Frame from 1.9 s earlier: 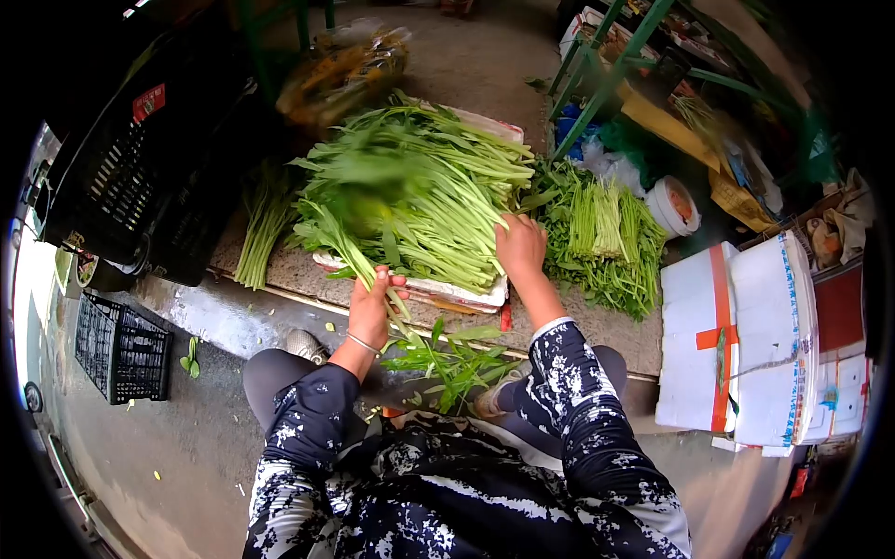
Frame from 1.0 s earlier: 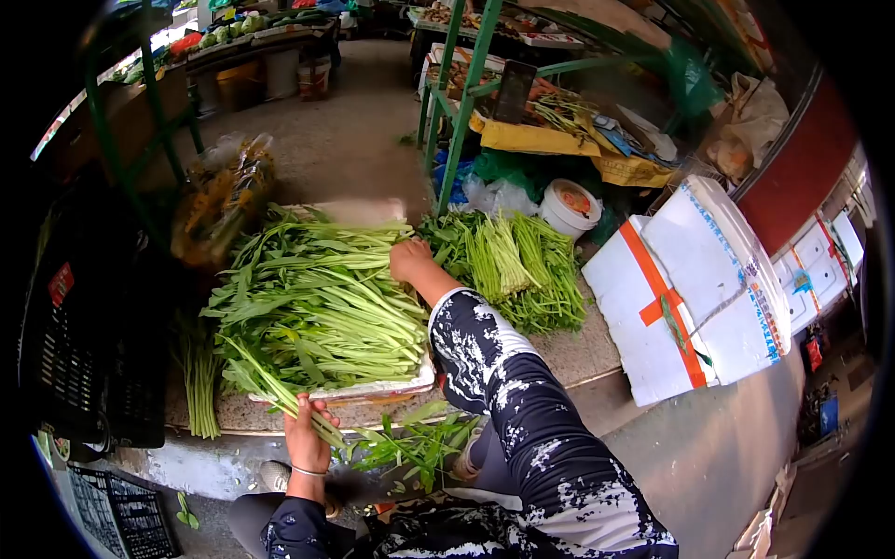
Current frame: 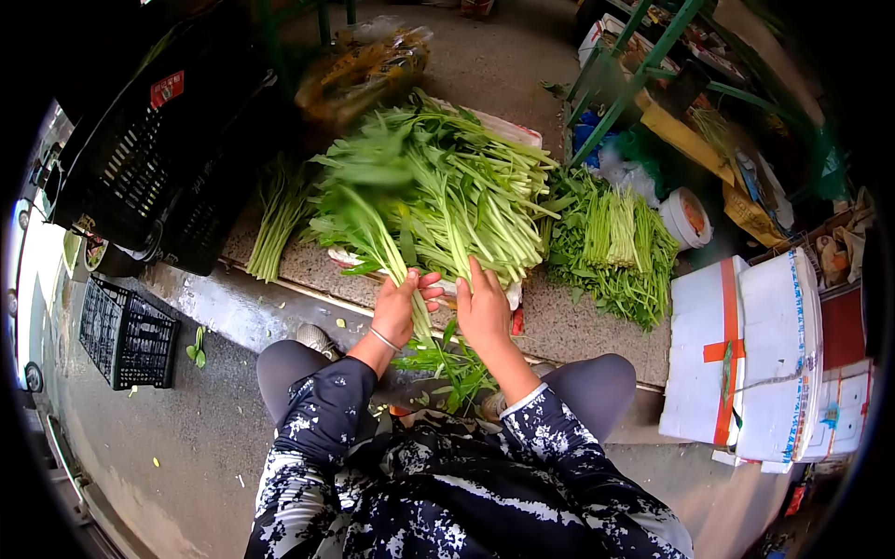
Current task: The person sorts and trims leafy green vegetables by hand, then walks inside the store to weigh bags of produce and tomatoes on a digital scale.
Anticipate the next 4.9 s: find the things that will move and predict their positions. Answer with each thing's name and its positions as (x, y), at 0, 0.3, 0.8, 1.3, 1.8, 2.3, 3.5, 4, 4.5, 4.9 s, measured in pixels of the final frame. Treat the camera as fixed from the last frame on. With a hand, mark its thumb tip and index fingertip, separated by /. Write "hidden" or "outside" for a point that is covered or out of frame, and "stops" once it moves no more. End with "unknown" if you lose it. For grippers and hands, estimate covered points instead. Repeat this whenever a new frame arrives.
bunch of water spinach stalks: (387, 252) (390, 244) (399, 246) (401, 247) (401, 251) (394, 253) (402, 251) (402, 252) (410, 241) (409, 239)
left hand: (412, 272)/(419, 272) (421, 270)/(422, 272) (426, 278)/(427, 272) (426, 278)/(424, 271) (426, 280)/(427, 273) (425, 276)/(428, 273) (429, 279)/(432, 269) (431, 282)/(431, 275) (435, 286)/(436, 282) (431, 284)/(431, 276)
right hand: (463, 281)/(474, 257) (433, 315)/(436, 284) (458, 270)/(455, 273) (434, 304)/(439, 306) (436, 299)/(436, 308) (455, 292)/(446, 293) (540, 224)/(540, 219) (464, 287)/(462, 289) (440, 292)/(436, 299) (446, 287)/(443, 295)

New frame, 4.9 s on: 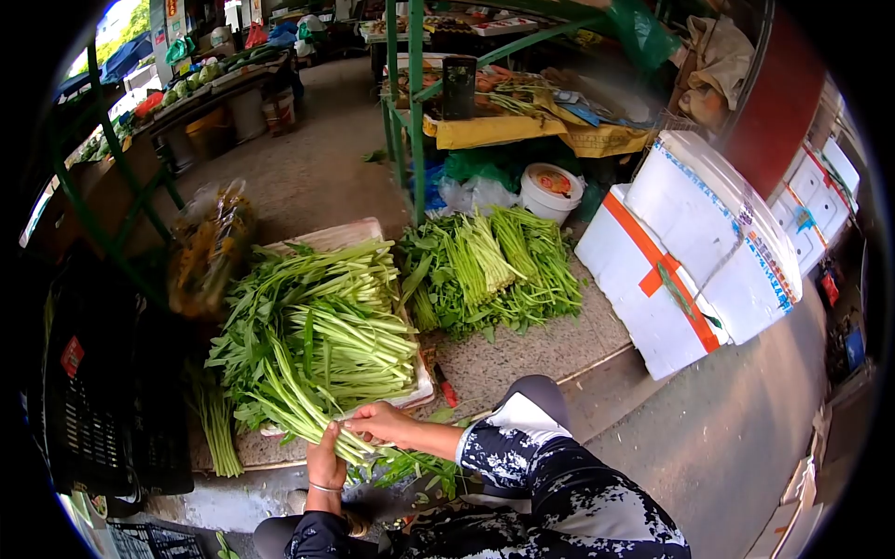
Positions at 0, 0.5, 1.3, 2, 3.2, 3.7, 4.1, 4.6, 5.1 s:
bunch of water spinach stalks: (295, 401) (295, 404) (290, 402) (290, 400) (294, 397) (273, 406) (257, 391) (222, 405) (215, 407)
small handful of water spinach stalks: hidden hidden hidden hidden hidden (307, 275) (305, 269) (296, 222) (314, 309)
left hand: (333, 426)/(332, 418) (334, 424)/(338, 420) (328, 426)/(325, 423) (329, 422)/(328, 415) (342, 422)/(332, 411) (314, 427)/(304, 414) (304, 421)/(295, 409) (272, 437)/(259, 419) (268, 448)/(239, 407)
right hand: (344, 423)/(350, 428) (338, 415)/(335, 424) (366, 450)/(372, 448) (347, 436)/(363, 440) (376, 410)/(359, 426) (346, 262)/(350, 256) (329, 275)/(329, 255) (332, 242)/(338, 225) (362, 341)/(364, 314)

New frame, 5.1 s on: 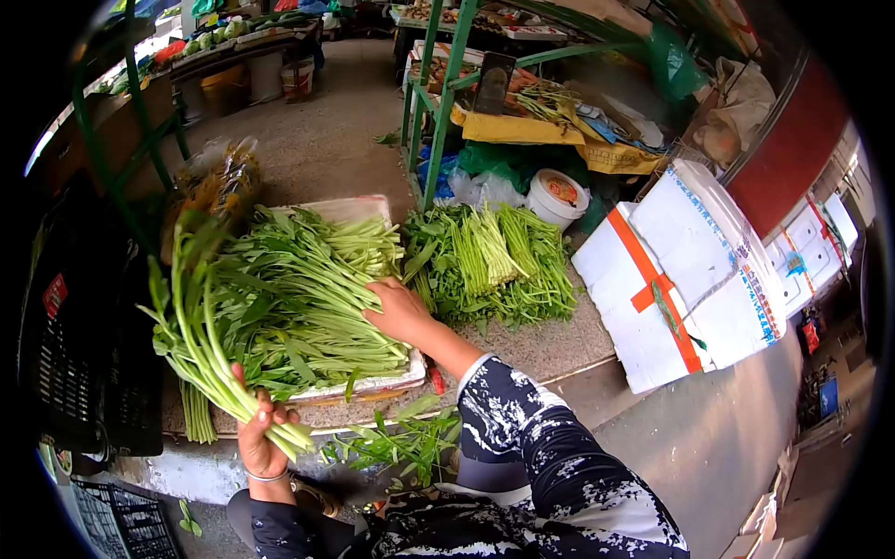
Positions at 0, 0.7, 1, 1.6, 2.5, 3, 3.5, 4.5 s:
bunch of water spinach stalks: (210, 363) (242, 334) (242, 342) (263, 354) (267, 351) (275, 352) (259, 354) (270, 370)
left hand: (265, 413)/(234, 366) (280, 355)/(281, 345) (290, 361)/(289, 351) (306, 360)/(309, 356) (304, 370)/(301, 366) (318, 375)/(313, 368) (313, 370)/(309, 365) (327, 381)/(328, 381)
right hand: (368, 313)/(373, 287) (379, 301)/(379, 302) (379, 304)/(385, 303) (329, 374)/(333, 360) (351, 397)/(360, 403) (349, 401)/(347, 390) (348, 340)/(351, 337) (355, 327)/(359, 316)

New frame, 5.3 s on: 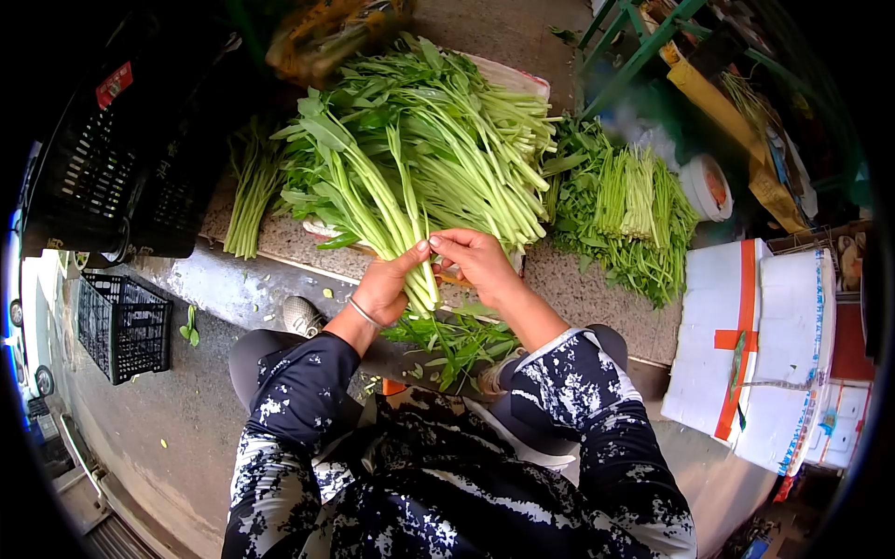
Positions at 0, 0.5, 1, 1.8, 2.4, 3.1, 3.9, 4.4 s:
bunch of water spinach stalks: (373, 207) (356, 203) (264, 201) (364, 238) (361, 235) (348, 222) (357, 229) (358, 231)
left hand: (423, 245)/(431, 245) (406, 239)/(404, 231) (300, 247)/(309, 205) (413, 278)/(417, 271) (410, 281)/(414, 271) (401, 269)/(405, 245) (411, 273)/(412, 257) (413, 277)/(418, 264)
right hand: (436, 240)/(430, 241) (446, 299)/(444, 296) (496, 198)/(511, 185) (420, 297)/(423, 280) (420, 260)/(427, 261) (517, 149)/(515, 135) (467, 170)/(464, 162) (443, 236)/(444, 228)

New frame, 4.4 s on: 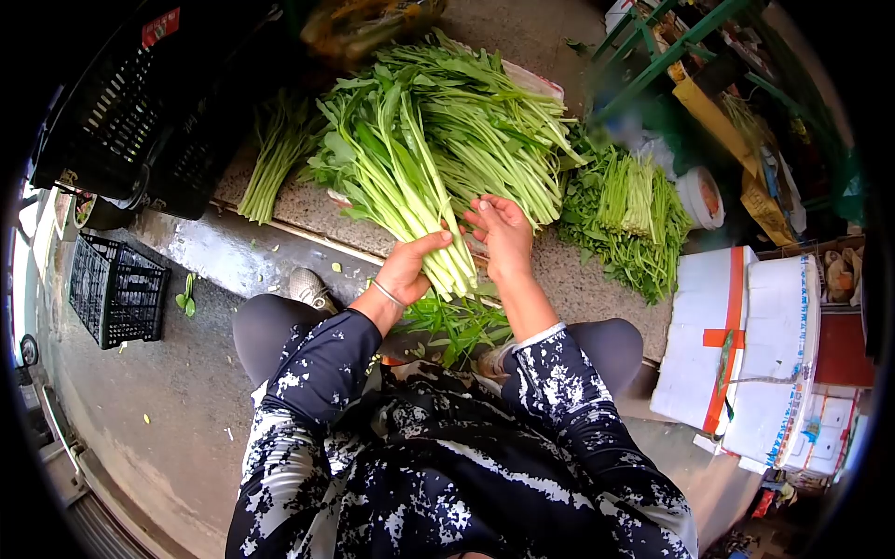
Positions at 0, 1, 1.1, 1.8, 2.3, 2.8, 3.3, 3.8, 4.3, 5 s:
bunch of water spinach stalks: (401, 189) (391, 183) (395, 185) (390, 179) (290, 128) (356, 155) (395, 177) (390, 189) (386, 248) (383, 262)
small red-handled knife: (524, 273) (524, 273) (524, 273) (524, 273) (524, 273) (524, 273) (524, 273) (536, 266) (465, 285) (475, 301)
left hand: (450, 235)/(453, 225) (440, 225)/(442, 216) (445, 231)/(445, 218) (430, 219)/(440, 206) (331, 212)/(334, 149) (399, 199)/(400, 175) (446, 220)/(443, 196) (453, 200)/(432, 179) (426, 217)/(434, 216) (447, 252)/(449, 244)
right hand: (477, 203)/(476, 197) (474, 318)/(479, 321) (485, 277)/(487, 278) (496, 224)/(528, 196) (519, 184)/(541, 153) (492, 176)/(536, 146) (509, 220)/(474, 199) (519, 275)/(525, 278) (451, 298)/(477, 266) (465, 311)/(498, 279)

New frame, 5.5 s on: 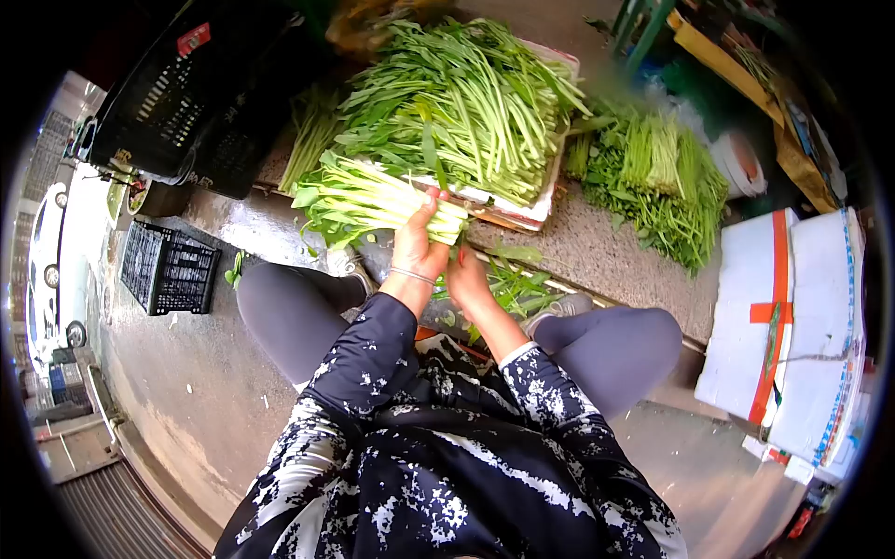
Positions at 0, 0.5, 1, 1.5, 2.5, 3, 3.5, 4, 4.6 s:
bunch of water spinach stalks: (378, 200) (312, 158) (277, 96) (299, 156) (288, 151) stops
white foam tray piled with leafy greens: (459, 119) (459, 119) (459, 119) (459, 119) (459, 119) (480, 115) (500, 135) (497, 143) (501, 110)
small red-handled knife: (459, 245) (547, 235) (516, 265) (523, 276) (574, 247) (574, 247) hidden hidden hidden
left hand: (433, 199)/(434, 190) (313, 161)/(325, 148) (269, 127)/(275, 117) (282, 185)/(284, 186) (331, 156)/(331, 183) (363, 136)/(381, 144) (393, 144)/(412, 154) (394, 165)/(406, 176) (387, 89)/(389, 91)
right hand: (455, 261)/(454, 260) (523, 240)/(528, 231) (496, 270)/(495, 266) (511, 263)/(509, 262) (566, 182)/(562, 199) (551, 163)/(548, 175) (570, 212)/(571, 217) (605, 204)/(610, 221) (562, 185)/(567, 180)

